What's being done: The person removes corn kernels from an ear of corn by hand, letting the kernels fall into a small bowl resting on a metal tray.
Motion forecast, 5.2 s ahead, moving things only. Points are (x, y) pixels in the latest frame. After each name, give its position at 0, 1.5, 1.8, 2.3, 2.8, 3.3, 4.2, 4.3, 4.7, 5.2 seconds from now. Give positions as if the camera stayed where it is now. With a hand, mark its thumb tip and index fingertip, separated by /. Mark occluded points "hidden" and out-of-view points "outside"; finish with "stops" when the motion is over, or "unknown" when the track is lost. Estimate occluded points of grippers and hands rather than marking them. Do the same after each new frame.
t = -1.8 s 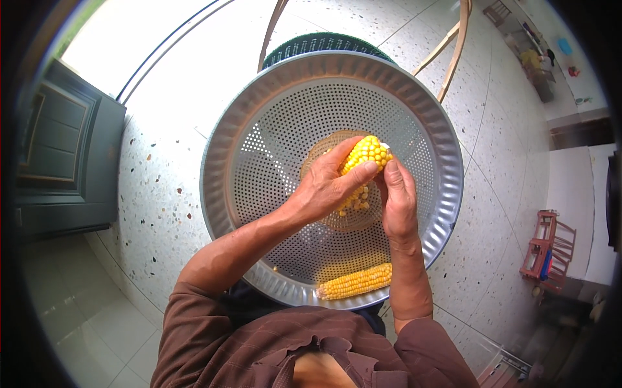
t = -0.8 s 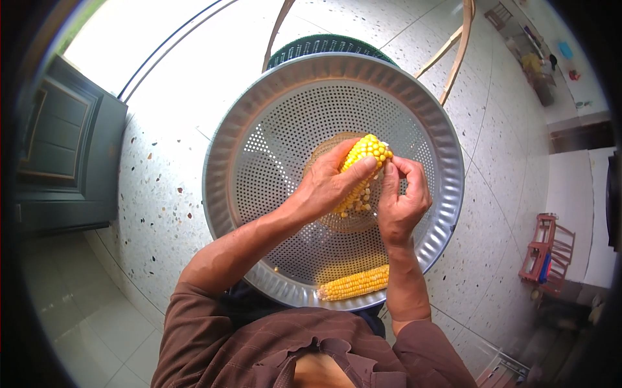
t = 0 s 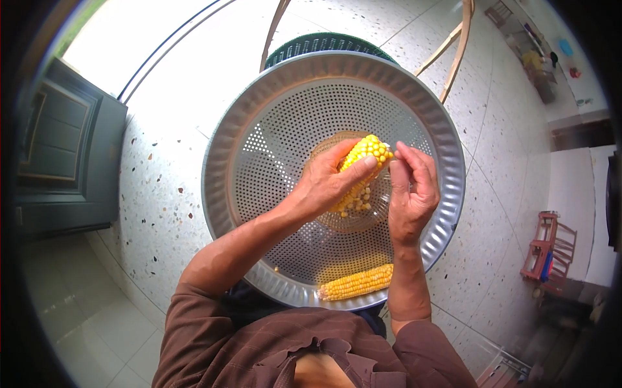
partly shelled ear of yellow corn: (362, 169) (356, 174) (359, 170) (365, 163) (357, 162) (327, 144) (324, 140) (324, 140) (328, 139) (329, 139)
left hand: (373, 159)/(372, 150) (369, 158)/(369, 160) (371, 163)/(364, 150) (378, 174)/(369, 143) (368, 152)/(366, 140) (304, 105)/(350, 127) (306, 107)/(334, 111) (308, 108)/(335, 113) (307, 107)/(337, 114) (312, 110)/(337, 113)
right hand: (392, 161)/(397, 148) (381, 164)/(388, 159) (383, 162)/(390, 160) (392, 159)/(388, 160) (391, 157)/(383, 160) (374, 170)/(371, 168) (359, 175)/(357, 171) (355, 177)/(355, 170) (356, 175)/(347, 170) (350, 176)/(341, 178)

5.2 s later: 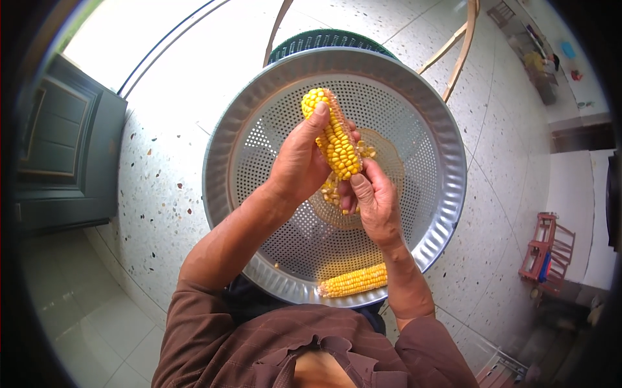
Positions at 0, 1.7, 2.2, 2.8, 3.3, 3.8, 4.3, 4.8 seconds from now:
left hand: (317, 105)/(341, 109) (309, 104)/(337, 112) (320, 109)/(344, 115) (319, 110)/(344, 116) (313, 106)/(339, 110) (320, 108)/(344, 115) (329, 111)/(347, 121) (332, 112)/(348, 121)
right hand: (353, 172)/(344, 175) (353, 178)/(367, 169) (352, 175)/(361, 167) (359, 175)/(363, 166) (365, 179)/(371, 176) (359, 179)/(366, 172) stops

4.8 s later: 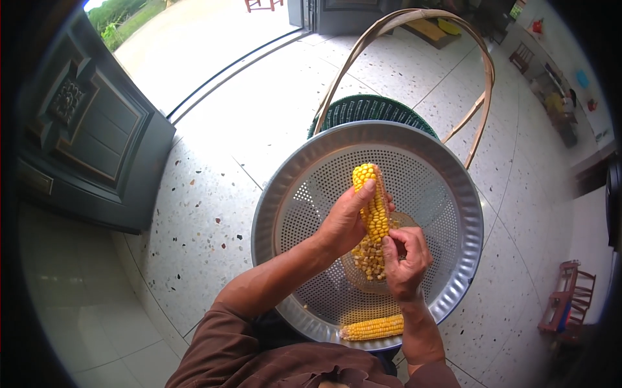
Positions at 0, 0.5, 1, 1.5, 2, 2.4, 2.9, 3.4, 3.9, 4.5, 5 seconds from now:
partly shelled ear of yellow corn: (372, 203) (375, 204) (361, 188) (363, 192) (379, 206) (377, 204) (374, 202) (365, 192) (362, 192) (374, 202) (374, 203)
left hand: (371, 180)/(382, 186) (372, 182)/(384, 186) (341, 162)/(373, 170) (345, 166)/(375, 173) (375, 187)/(389, 185) (374, 185)/(389, 185) (366, 179)/(385, 181) (349, 166)/(375, 173) (344, 165)/(373, 172) (365, 180)/(382, 181) (370, 182)/(385, 183)
right hand: (386, 238)/(392, 232) (394, 233)/(394, 235) (406, 226)/(406, 227) (389, 233)/(387, 231) (397, 230)/(375, 229) (393, 231)/(374, 228) (388, 233)/(396, 223) (408, 231)/(407, 234) (389, 235)/(392, 233) (382, 234)/(380, 225) (385, 237)/(383, 229)

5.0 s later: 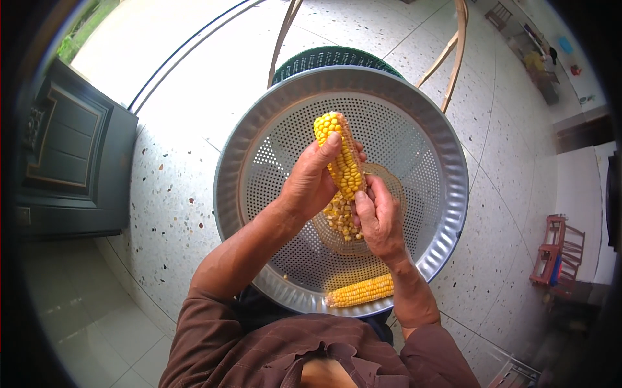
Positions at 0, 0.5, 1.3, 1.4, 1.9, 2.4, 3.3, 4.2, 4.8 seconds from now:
partly shelled ear of yellow corn: (341, 156) (335, 153) (326, 147) (328, 149) (338, 154) (343, 161) (335, 154) (334, 155) (343, 159)
left hand: (332, 133)/(351, 133) (321, 127)/(346, 129) (308, 119)/(334, 122) (311, 121)/(336, 125) (329, 132)/(349, 133) (344, 141)/(355, 137) (325, 128)/(346, 129) (325, 129)/(345, 130) (345, 145)/(354, 134)
right hand: (358, 192)/(356, 185) (359, 190)/(367, 175) (361, 189)/(366, 189) (359, 189)/(363, 189) (359, 187)/(365, 175) (356, 189)/(356, 179) (364, 187)/(369, 183) (365, 186)/(366, 183) (356, 191)/(365, 187)

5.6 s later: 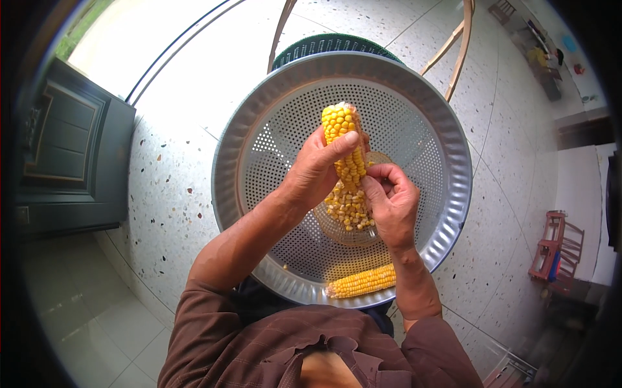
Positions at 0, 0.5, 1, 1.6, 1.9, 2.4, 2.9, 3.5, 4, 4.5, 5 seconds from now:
partly shelled ear of yellow corn: (347, 148) (334, 139) (328, 133) (343, 147) (346, 149) (346, 149) (348, 150) (349, 150) (349, 149) (352, 147) (345, 141)
left hand: (355, 133)/(358, 121) (326, 112)/(346, 114) (313, 106)/(339, 109) (344, 127)/(357, 123) (351, 133)/(360, 125) (355, 136)/(360, 124) (354, 136)/(362, 127) (354, 136)/(364, 127) (350, 131)/(364, 125) (368, 147)/(360, 123) (339, 125)/(356, 113)
right hand: (365, 178)/(365, 174) (378, 171)/(379, 168) (370, 175)/(374, 174) (363, 179)/(369, 169) (363, 178)/(370, 173) (367, 174)/(373, 174) (368, 173)/(373, 173) (366, 174)/(370, 174) (368, 175)/(372, 172) (373, 174)/(375, 178) (388, 161)/(386, 167)

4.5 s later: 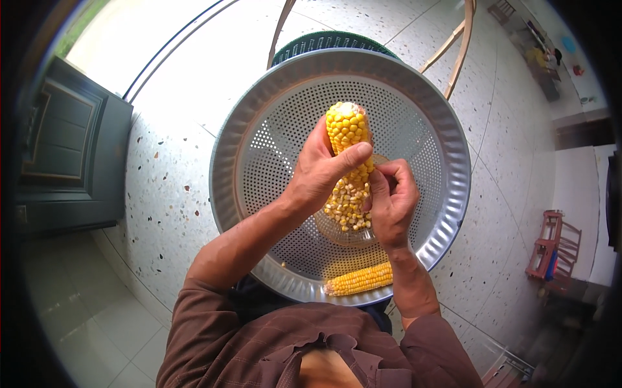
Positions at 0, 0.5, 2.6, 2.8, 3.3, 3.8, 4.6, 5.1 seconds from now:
partly shelled ear of yellow corn: (351, 145) (345, 137) (347, 145) (346, 146) (323, 127) (342, 143) (347, 146) (326, 130)
left hand: (368, 144)/(360, 120) (339, 121)/(355, 111) (364, 149)/(361, 126) (347, 129)/(360, 124) (298, 100)/(333, 103) (338, 124)/(354, 120) (359, 141)/(364, 128) (308, 102)/(337, 107)
right hand: (372, 171)/(374, 175) (387, 158)/(384, 165) (368, 174)/(370, 174) (369, 173)/(374, 173) (376, 174)/(382, 178) (365, 173)/(373, 170) (369, 171)/(371, 170) (372, 176)/(376, 174)

